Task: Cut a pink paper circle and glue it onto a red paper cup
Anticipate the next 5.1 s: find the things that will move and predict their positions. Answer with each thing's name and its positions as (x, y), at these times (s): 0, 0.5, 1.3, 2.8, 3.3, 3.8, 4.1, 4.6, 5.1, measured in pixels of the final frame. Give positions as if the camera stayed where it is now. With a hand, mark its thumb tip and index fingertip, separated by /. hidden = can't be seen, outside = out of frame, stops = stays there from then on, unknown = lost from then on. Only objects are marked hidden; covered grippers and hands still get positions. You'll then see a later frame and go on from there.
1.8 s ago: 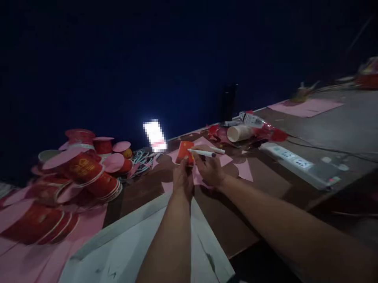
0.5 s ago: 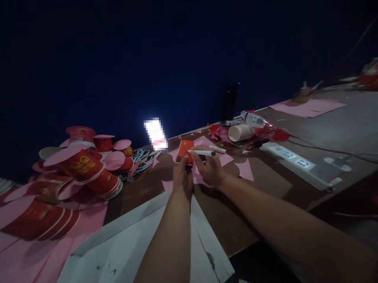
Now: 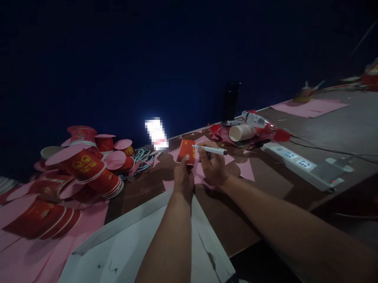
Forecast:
red paper cup with gold print: (187, 151) (187, 151) (187, 151) (187, 151) (185, 152) (184, 153) (184, 153) (179, 149) (182, 146)
left hand: (190, 155)/(187, 152) (190, 155)/(188, 152) (191, 155)/(189, 152) (190, 155)/(187, 152) (187, 155)/(186, 151) (179, 154)/(182, 150) (182, 154)/(182, 152) (191, 161)/(188, 158) (201, 163)/(196, 162)

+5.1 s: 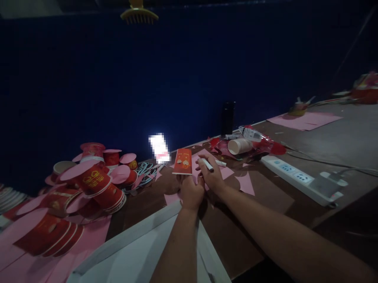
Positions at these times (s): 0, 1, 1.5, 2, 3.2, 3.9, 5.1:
red paper cup with gold print: (183, 161) (194, 161) (196, 161) hidden (198, 159) (196, 163) (186, 162)
white marker pen: (207, 164) (216, 159) (213, 159) (206, 154) (214, 156) (212, 159) (208, 167)
left hand: (201, 177)/(196, 176) (200, 171)/(197, 163) (187, 170)/(188, 166) unknown
right hand: (200, 160)/(200, 156) (205, 153)/(201, 155) (207, 154)/(203, 153) (210, 152)/(208, 149) (208, 151)/(205, 149) (204, 157)/(203, 151) (199, 166)/(195, 161)

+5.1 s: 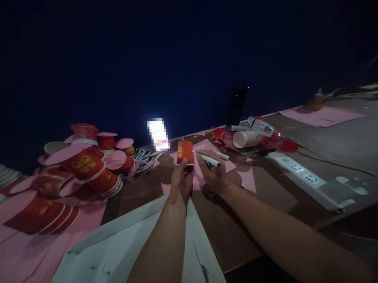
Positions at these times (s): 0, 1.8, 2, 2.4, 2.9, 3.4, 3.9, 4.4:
red paper cup with gold print: (185, 153) (164, 170) (164, 169) (172, 166) (214, 148) (206, 159) (199, 166) (197, 168)
white marker pen: (210, 160) (217, 157) (209, 165) (218, 157) (231, 149) (220, 154) (211, 159) (209, 161)
left hand: (186, 158)/(185, 157) (157, 177)/(161, 176) (156, 176)/(159, 176) (164, 173)/(165, 171) (197, 170)/(196, 165) (188, 187)/(191, 182) (185, 186)/(186, 189) (185, 186)/(184, 192)
right hand: (200, 159)/(196, 152) (215, 165)/(210, 153) (206, 169)/(203, 160) (206, 161)/(205, 153) (217, 153)/(225, 140) (207, 165)/(211, 147) (201, 173)/(202, 154) (199, 175)/(200, 156)

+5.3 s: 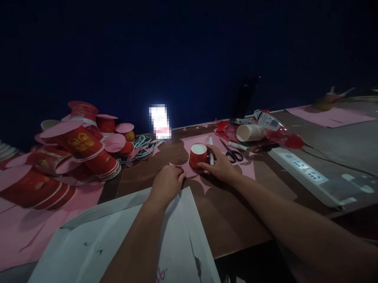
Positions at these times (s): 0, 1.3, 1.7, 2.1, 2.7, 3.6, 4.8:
white marker pen: (211, 151) (232, 143) (217, 163) (209, 169) (212, 166) (218, 153) (214, 142)
left hand: (185, 173)/(183, 180) (202, 154)/(199, 160) (204, 158)/(199, 163) (204, 156)/(200, 162) (198, 160)/(198, 161) (202, 160)/(200, 162) (206, 158)/(203, 161)
right hand: (200, 164)/(203, 147) (225, 141)/(216, 143) (209, 168)/(206, 167) (204, 173)/(199, 170) (205, 170)/(204, 169) (209, 158)/(215, 165) (207, 145)/(213, 150)

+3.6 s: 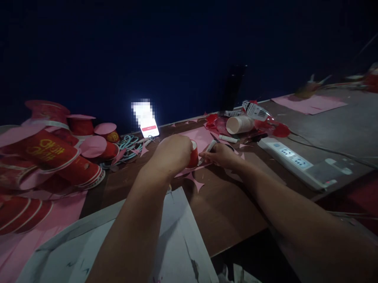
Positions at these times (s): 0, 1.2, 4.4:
white marker pen: (209, 149) (204, 137) (171, 127)
right hand: (200, 154)/(206, 161) (197, 141)/(204, 146) (170, 124)/(171, 122)

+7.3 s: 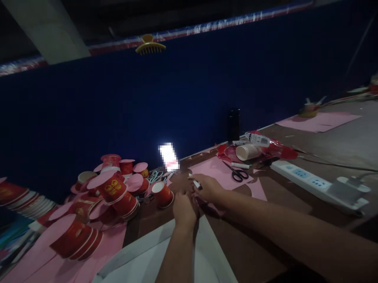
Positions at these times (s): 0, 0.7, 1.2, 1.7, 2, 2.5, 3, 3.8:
white marker pen: (196, 182) (177, 185) (177, 185) (177, 185) (177, 185) hidden hidden hidden
pink paper sheet with cut-out edges: (211, 175) (211, 175) (211, 175) (220, 178) (214, 174) (191, 167) (191, 170) (191, 174)
black-handled scissors: (237, 173) (237, 173) (237, 172) (245, 155) (242, 156) (235, 163) (220, 178) (224, 181)
left hand: (192, 194)/(193, 193) (193, 194)/(193, 194) (201, 195)/(196, 193) (201, 194)/(199, 198) (203, 190)/(201, 190) (198, 179)/(187, 172) unknown
right hand: (196, 187)/(189, 178) (204, 181)/(200, 174) (239, 181)/(236, 174) (236, 156)/(231, 152) (234, 162)/(227, 156) (228, 166)/(224, 165) (216, 185)/(212, 181) (216, 187)/(213, 179)

